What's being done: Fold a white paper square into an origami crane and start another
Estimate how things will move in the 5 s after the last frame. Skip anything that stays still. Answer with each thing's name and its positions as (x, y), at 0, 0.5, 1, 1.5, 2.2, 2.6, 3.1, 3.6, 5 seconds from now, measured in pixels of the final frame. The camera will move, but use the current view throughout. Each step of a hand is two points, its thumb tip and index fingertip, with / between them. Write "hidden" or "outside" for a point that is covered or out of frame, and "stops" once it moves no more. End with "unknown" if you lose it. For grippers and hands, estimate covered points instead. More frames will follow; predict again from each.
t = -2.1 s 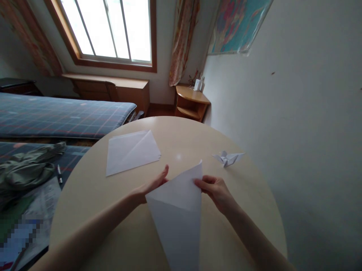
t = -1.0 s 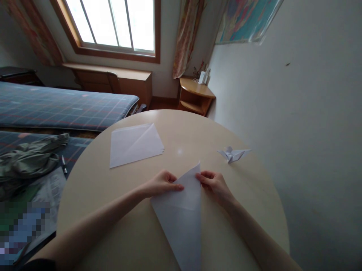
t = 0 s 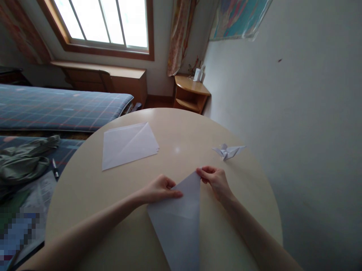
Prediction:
white paper square: (180, 218) (180, 219) (179, 219) (180, 218) (183, 193) (183, 183) (184, 184) (179, 179) (185, 174)
left hand: (185, 195)/(178, 200) (184, 195)/(178, 200) (184, 194)/(178, 199) (184, 192)/(176, 198) (167, 182)/(165, 184) (167, 177)/(165, 180) (165, 175)/(165, 178) (160, 168)/(161, 174) (161, 187)/(175, 178)
right hand: (196, 169)/(198, 174) (198, 167)/(199, 171) (205, 162)/(200, 167) (199, 165)/(201, 171) (198, 171)/(195, 175) (191, 177)/(188, 177) (189, 178)/(190, 183) (193, 171)/(194, 157) (198, 167)/(208, 149)

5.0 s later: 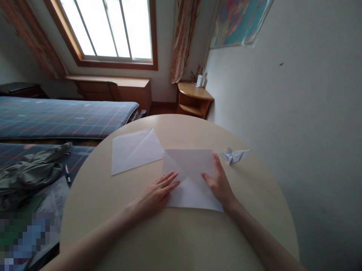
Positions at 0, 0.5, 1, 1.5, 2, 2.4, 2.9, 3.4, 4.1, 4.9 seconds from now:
white paper square: (191, 179) (190, 180) (187, 180) (189, 187) (187, 181) (187, 182) (184, 186) (182, 194) (186, 215) (183, 209)
left hand: (167, 192)/(181, 183) (176, 209)/(180, 184) (175, 207)/(179, 202) (169, 201)/(178, 198) (169, 190)/(169, 195) (164, 178)/(156, 190) (170, 185)/(167, 168) (170, 190)/(167, 187) (180, 204)/(176, 202) (185, 189)/(181, 190)
right hand: (204, 172)/(213, 153) (206, 183)/(189, 172) (206, 185)/(187, 178) (201, 192)/(190, 187) (224, 178)/(195, 189) (208, 180)/(203, 181) (201, 176)/(202, 167) (200, 177)/(201, 167) (201, 180)/(201, 182) (195, 174)/(197, 179)

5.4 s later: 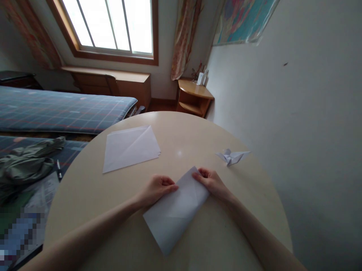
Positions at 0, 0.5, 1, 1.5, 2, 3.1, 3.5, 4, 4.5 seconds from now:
white paper square: (177, 209) (177, 209) (177, 206) (178, 204) (178, 208) (180, 205) (180, 189) (180, 184) (180, 182)
left hand: (179, 187)/(176, 191) (179, 189)/(176, 191) (180, 189)/(176, 190) (179, 187)/(175, 191) (179, 191)/(173, 197) (178, 188)/(174, 194) (174, 176)/(174, 180) (175, 175)/(174, 179) (173, 173)/(173, 176)
right hand: (192, 174)/(193, 178) (192, 174)/(193, 177) (193, 173)/(195, 177) (194, 172)/(194, 175) (194, 175)/(196, 177) (210, 163)/(197, 174) (189, 181)/(182, 180) (190, 179)/(192, 181) (191, 178)/(195, 184)

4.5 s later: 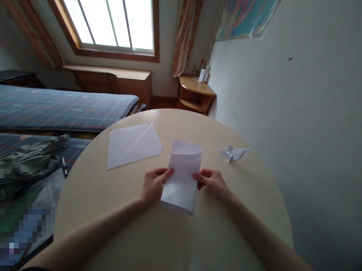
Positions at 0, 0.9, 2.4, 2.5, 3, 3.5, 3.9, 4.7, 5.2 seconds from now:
white paper square: (183, 178) (180, 175) (175, 168) (174, 168) (171, 163) (177, 172) (183, 183) (183, 187) (183, 199)
left hand: (176, 169)/(175, 173) (173, 167)/(172, 169) (167, 162)/(166, 164) (166, 162)/(166, 163) (164, 159)/(163, 160) (169, 164)/(169, 166) (176, 172)/(176, 175) (179, 176)/(177, 180) (180, 183)/(175, 188)
right hand: (193, 175)/(197, 180) (189, 178)/(186, 183) (185, 181)/(186, 189) (184, 181)/(186, 190) (183, 184)/(187, 193) (192, 175)/(190, 179) (196, 171)/(199, 175) (201, 170)/(201, 171) (203, 170)/(199, 167)

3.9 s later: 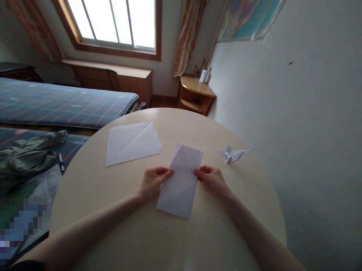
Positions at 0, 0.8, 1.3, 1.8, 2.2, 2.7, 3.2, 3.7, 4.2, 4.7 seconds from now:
white paper square: (181, 182) (181, 186) (180, 199) (179, 195) (180, 189) (180, 190) (179, 195) (178, 209) (175, 211) (175, 199)
left hand: (175, 171)/(174, 174) (177, 175)/(175, 179) (178, 182)/(174, 187) (177, 180)/(172, 185) (177, 176)/(174, 181) (176, 177)/(173, 182) (176, 180)/(172, 184) (177, 190)/(171, 193) (179, 184)/(171, 193) (177, 174)/(168, 184)
right hand: (194, 171)/(197, 175) (200, 170)/(199, 171) (202, 170)/(198, 167) (200, 173)/(198, 174) (200, 171)/(205, 175) (201, 169)/(208, 173) (204, 165)/(204, 170) (195, 173)/(197, 178) (191, 174)/(193, 179) (201, 164)/(198, 169)

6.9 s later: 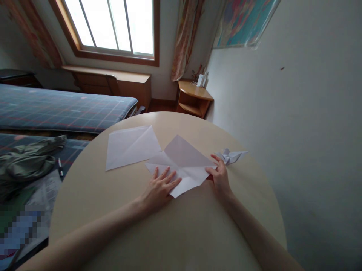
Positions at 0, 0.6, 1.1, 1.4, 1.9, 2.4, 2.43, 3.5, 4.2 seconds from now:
white paper square: (182, 166) (187, 174) (182, 180) (181, 204) (183, 214) (183, 216) (183, 216) (182, 167) (182, 164)
left hand: (175, 194)/(182, 180) (163, 164)/(157, 181) (165, 175)/(167, 160) (177, 183)/(171, 175) (187, 196)/(177, 184) (188, 204)/(179, 203) (187, 203)/(179, 203) (146, 155)/(159, 163) (159, 175)/(154, 187)

